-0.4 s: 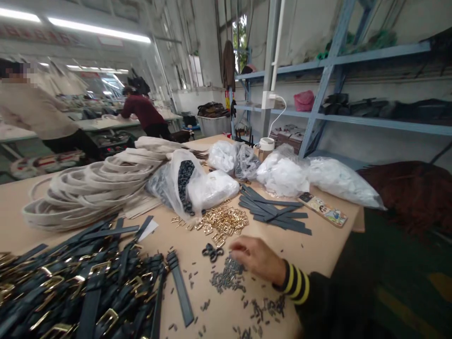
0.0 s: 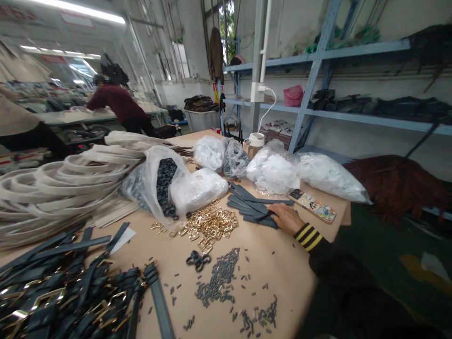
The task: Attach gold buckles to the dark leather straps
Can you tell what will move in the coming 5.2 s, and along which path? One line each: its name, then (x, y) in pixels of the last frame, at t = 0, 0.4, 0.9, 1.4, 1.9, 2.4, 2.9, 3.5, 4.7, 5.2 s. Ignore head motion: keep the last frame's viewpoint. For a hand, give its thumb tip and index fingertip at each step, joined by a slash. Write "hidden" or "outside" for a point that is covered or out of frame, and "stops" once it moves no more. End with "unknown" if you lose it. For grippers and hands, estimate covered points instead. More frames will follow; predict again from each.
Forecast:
dark leather strap: hidden (260, 203) outside outside outside outside outside outside (241, 294) outside
dark keeper loop: hidden hidden hidden hidden hidden hidden hidden hidden (206, 281) outside
right hand: (273, 215)/(267, 211) (269, 211)/(264, 211) outside outside outside outside outside outside (239, 298)/(243, 311) outside

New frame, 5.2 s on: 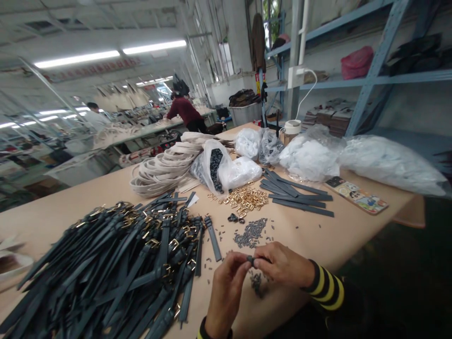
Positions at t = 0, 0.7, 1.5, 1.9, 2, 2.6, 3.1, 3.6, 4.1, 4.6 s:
dark leather strap: (257, 262) (254, 261) (267, 234) (275, 236) (275, 247) (254, 275) (256, 268) (257, 277) (265, 295) (258, 288)
gold buckle: hidden hidden hidden hidden (225, 227) (235, 255) (247, 289) (244, 282) (243, 285) (257, 296)
left hand: (249, 264)/(250, 265) (245, 254)/(248, 261) (217, 197)/(216, 193) (209, 202)/(212, 199) (220, 232)/(226, 224) unknown
right hand: (256, 264)/(265, 272) (256, 265)/(259, 272) (264, 231)/(266, 243) (264, 231)/(264, 237) (259, 241)/(257, 241) (254, 297)/(257, 302) (251, 284)/(255, 293) (261, 277)/(260, 280) (269, 294)/(262, 292) (260, 294)/(256, 291)

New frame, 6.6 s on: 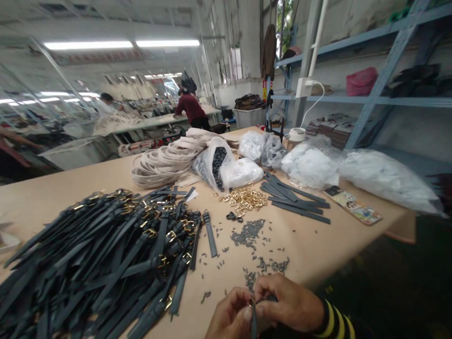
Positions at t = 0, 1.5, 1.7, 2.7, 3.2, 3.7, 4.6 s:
dark leather strap: (260, 307) (252, 253) (250, 249) (260, 265) (257, 279) (253, 295) (263, 295)
gold buckle: (251, 303) (232, 257) (229, 255) (236, 289) (236, 292) (235, 296) (240, 296)
dark keeper loop: hidden hidden (239, 212) (250, 282) (249, 287) (247, 293) (252, 294)
right hand: (256, 313)/(258, 311) (239, 219)/(238, 217) (243, 217)/(241, 218) (250, 282)/(249, 286) unknown

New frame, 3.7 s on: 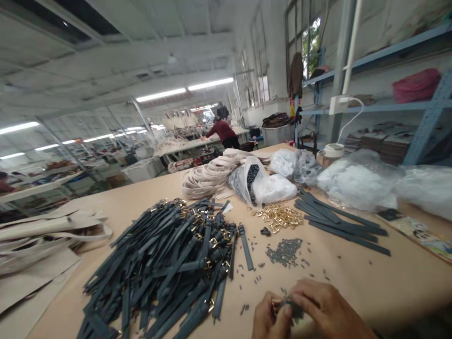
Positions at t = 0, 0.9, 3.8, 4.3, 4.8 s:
dark leather strap: (295, 309) (306, 312) hidden hidden hidden
right hand: (296, 301)/(290, 296) (312, 316)/(323, 332) (305, 226)/(303, 229) (324, 218)/(322, 215) (322, 216)/(321, 212)

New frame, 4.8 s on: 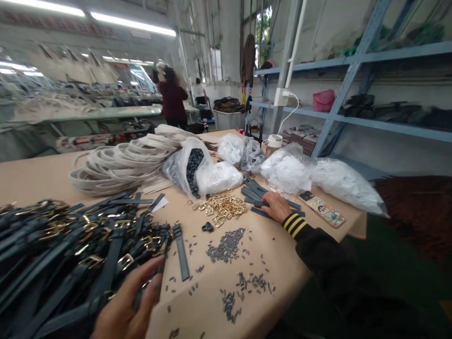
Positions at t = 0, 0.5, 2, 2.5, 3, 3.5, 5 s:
dark leather strap: (263, 212) (234, 282) (249, 334) outside (246, 333) (245, 330) (256, 284)
left hand: (162, 277)/(161, 262) (203, 292)/(208, 295) (213, 299)/(216, 311) (211, 294)/(214, 313) (209, 306)/(215, 311) (213, 314)/(213, 307) (207, 228)/(210, 226)
right hand: (263, 206)/(263, 203) (232, 290)/(227, 284) (227, 322)/(228, 323) (228, 316)/(229, 319) (227, 317)/(231, 325) (225, 322)/(229, 320) (236, 262)/(238, 270)

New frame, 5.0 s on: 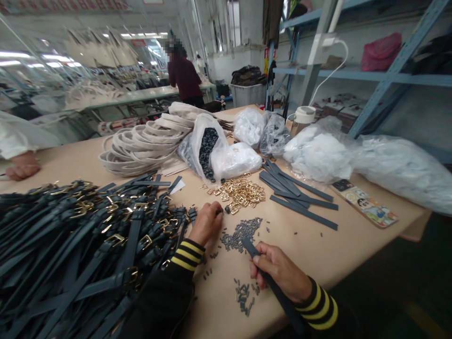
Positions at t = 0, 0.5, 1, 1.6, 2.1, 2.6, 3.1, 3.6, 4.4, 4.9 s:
dark leather strap: (273, 284) (253, 257) (252, 290) (254, 310) (248, 307) (252, 287) (268, 244) (276, 252) (265, 290) (266, 319)
dark keeper loop: (219, 211) (223, 234) (237, 281) (242, 305) (242, 302) hidden hidden hidden hidden hidden
gold buckle: hidden hidden hidden hidden hidden hidden hidden (237, 227) (242, 297) (240, 297)
left hand: (221, 214)/(224, 213) (220, 236)/(219, 237) (235, 291)/(235, 286) (239, 306)/(239, 304) (250, 308)/(251, 304) (238, 268)/(246, 283) (233, 206)/(236, 210) (236, 227)/(236, 231) (240, 297)/(242, 295) (240, 294)/(240, 293)
right hand: (251, 257)/(252, 264) (246, 254)/(246, 265) (252, 292)/(259, 309) (258, 310)/(266, 326) (247, 300)/(246, 298) (251, 285)/(252, 293) (264, 240)/(265, 252) (261, 247)/(257, 245) (251, 298)/(255, 304) (267, 320)/(255, 313)

